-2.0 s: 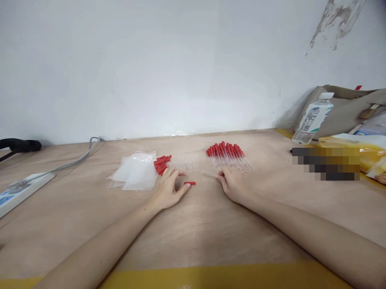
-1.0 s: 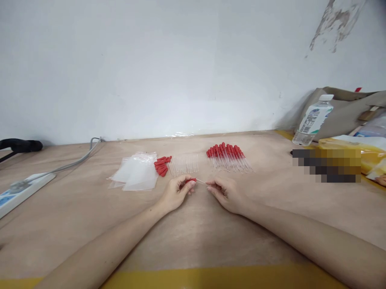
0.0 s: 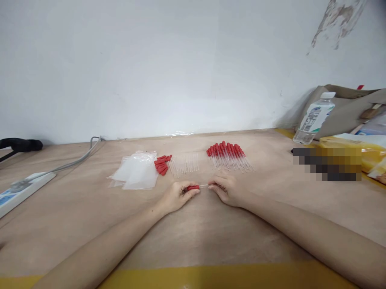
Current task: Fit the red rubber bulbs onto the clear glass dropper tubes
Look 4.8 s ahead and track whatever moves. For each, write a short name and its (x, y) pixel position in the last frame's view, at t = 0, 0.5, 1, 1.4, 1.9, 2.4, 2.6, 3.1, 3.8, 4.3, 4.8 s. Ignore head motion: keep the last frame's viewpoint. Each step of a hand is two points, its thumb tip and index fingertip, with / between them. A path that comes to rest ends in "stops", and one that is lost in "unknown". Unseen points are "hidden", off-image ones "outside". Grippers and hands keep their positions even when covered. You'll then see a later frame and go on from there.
clear glass dropper tube: (206, 185) (206, 187) (221, 158) hidden hidden hidden hidden hidden hidden hidden hidden
clear glass dropper tube: hidden hidden hidden hidden hidden (206, 168) (206, 177) (205, 178) (209, 178) (208, 179) (204, 179)
left hand: (198, 190)/(200, 189) (198, 190)/(200, 189) (195, 186)/(200, 182) (196, 187)/(201, 184) (195, 187)/(201, 185) (174, 165)/(174, 166) (169, 156)/(166, 157) (170, 156)/(164, 156) (189, 184)/(185, 180) (189, 179)/(188, 179) (192, 180)/(196, 178)
right hand: (211, 185)/(209, 188) (208, 186)/(208, 191) (220, 157)/(220, 161) (216, 153)/(219, 158) (201, 158)/(204, 160) (208, 171)/(210, 172) (213, 179)/(212, 179) (210, 179)/(212, 179) (214, 179)/(216, 178) (212, 178)/(212, 180) (207, 179)/(205, 182)

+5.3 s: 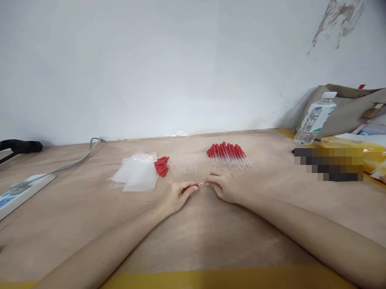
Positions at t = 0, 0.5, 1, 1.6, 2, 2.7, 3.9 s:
red rubber bulb: (193, 186) (190, 185) (189, 188) (191, 190) (190, 191) (204, 161) (198, 155)
clear glass dropper tube: (204, 184) (204, 184) (203, 185) (205, 187) (204, 189) (214, 169) hidden
left hand: (196, 187)/(199, 188) (195, 188)/(197, 186) (196, 190)/(196, 190) (197, 192)/(199, 189) (197, 193)/(199, 191) (194, 189)/(195, 175) (196, 191)/(202, 184)
right hand: (208, 182)/(205, 186) (211, 183)/(208, 184) (207, 184)/(207, 188) (208, 185)/(211, 190) (204, 187)/(208, 195) (214, 171)/(217, 179) (197, 161)/(200, 162)

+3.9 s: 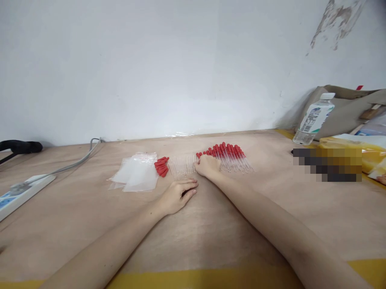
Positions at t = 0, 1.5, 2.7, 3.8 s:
red rubber bulb: hidden (162, 148) (188, 183) (191, 184)
clear glass dropper tube: hidden (210, 172) (205, 182) (204, 182)
left hand: (196, 191)/(202, 185) (166, 149)/(164, 150) (193, 184)/(192, 183) (195, 186)/(197, 183)
right hand: (197, 162)/(200, 163) (218, 176)/(214, 176) (213, 184)/(211, 185) (212, 183)/(209, 183)

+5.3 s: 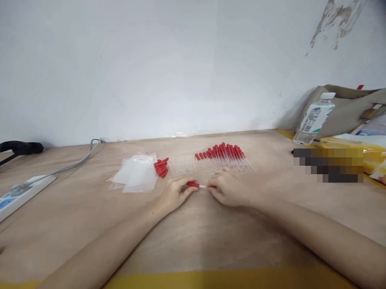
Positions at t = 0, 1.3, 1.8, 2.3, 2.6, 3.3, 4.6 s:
red rubber bulb: hidden hidden hidden hidden (162, 148) (190, 181) (192, 188)
left hand: (196, 188)/(197, 181) (200, 206)/(207, 189) (184, 175)/(186, 174) (170, 162)/(164, 160) (166, 149)/(164, 151) (192, 182)/(196, 179) (197, 190)/(199, 189)
right hand: (212, 187)/(213, 195) (197, 161)/(199, 162) (210, 181)/(212, 181) (211, 185)/(214, 183) (212, 183)/(214, 185) (212, 181)/(206, 180) (210, 185)/(210, 188)

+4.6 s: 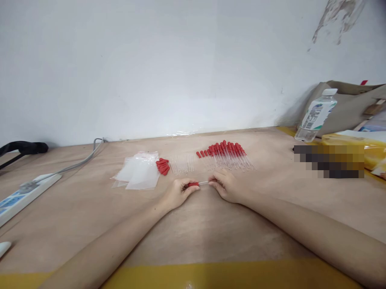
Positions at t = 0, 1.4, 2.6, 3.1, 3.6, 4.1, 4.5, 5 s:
red rubber bulb: hidden hidden hidden (154, 154) (190, 181) (193, 175) (193, 176) (194, 180)
clear glass dropper tube: hidden hidden (206, 176) (205, 178) (212, 169) (208, 173) (205, 179) (206, 178)
left hand: (199, 187)/(200, 186) (197, 200)/(203, 185) (160, 157)/(159, 157) (161, 156)/(158, 157) (191, 184)/(191, 176) (195, 177)/(197, 176) (196, 178)/(198, 179) (198, 182)/(200, 179)
right hand: (211, 182)/(211, 185) (211, 155)/(214, 156) (214, 178)/(212, 177) (210, 178)/(210, 180) (218, 171)/(214, 169) (214, 175)/(210, 175) (209, 181)/(207, 183) (211, 179)/(207, 179)

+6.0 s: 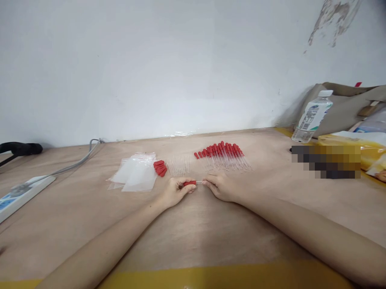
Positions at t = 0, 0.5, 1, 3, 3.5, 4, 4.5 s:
clear glass dropper tube: (202, 183) (218, 159) hidden hidden hidden hidden hidden
red rubber bulb: hidden hidden hidden hidden (165, 168) (183, 173) (190, 179)
clear glass dropper tube: hidden hidden hidden (205, 162) (211, 168) (211, 168) (205, 177)
right hand: (204, 182)/(203, 187) (216, 158)/(217, 163) (206, 156)/(209, 158) (204, 165)/(202, 159) (214, 174)/(211, 168) (216, 171)/(212, 169) (210, 179)/(207, 179)

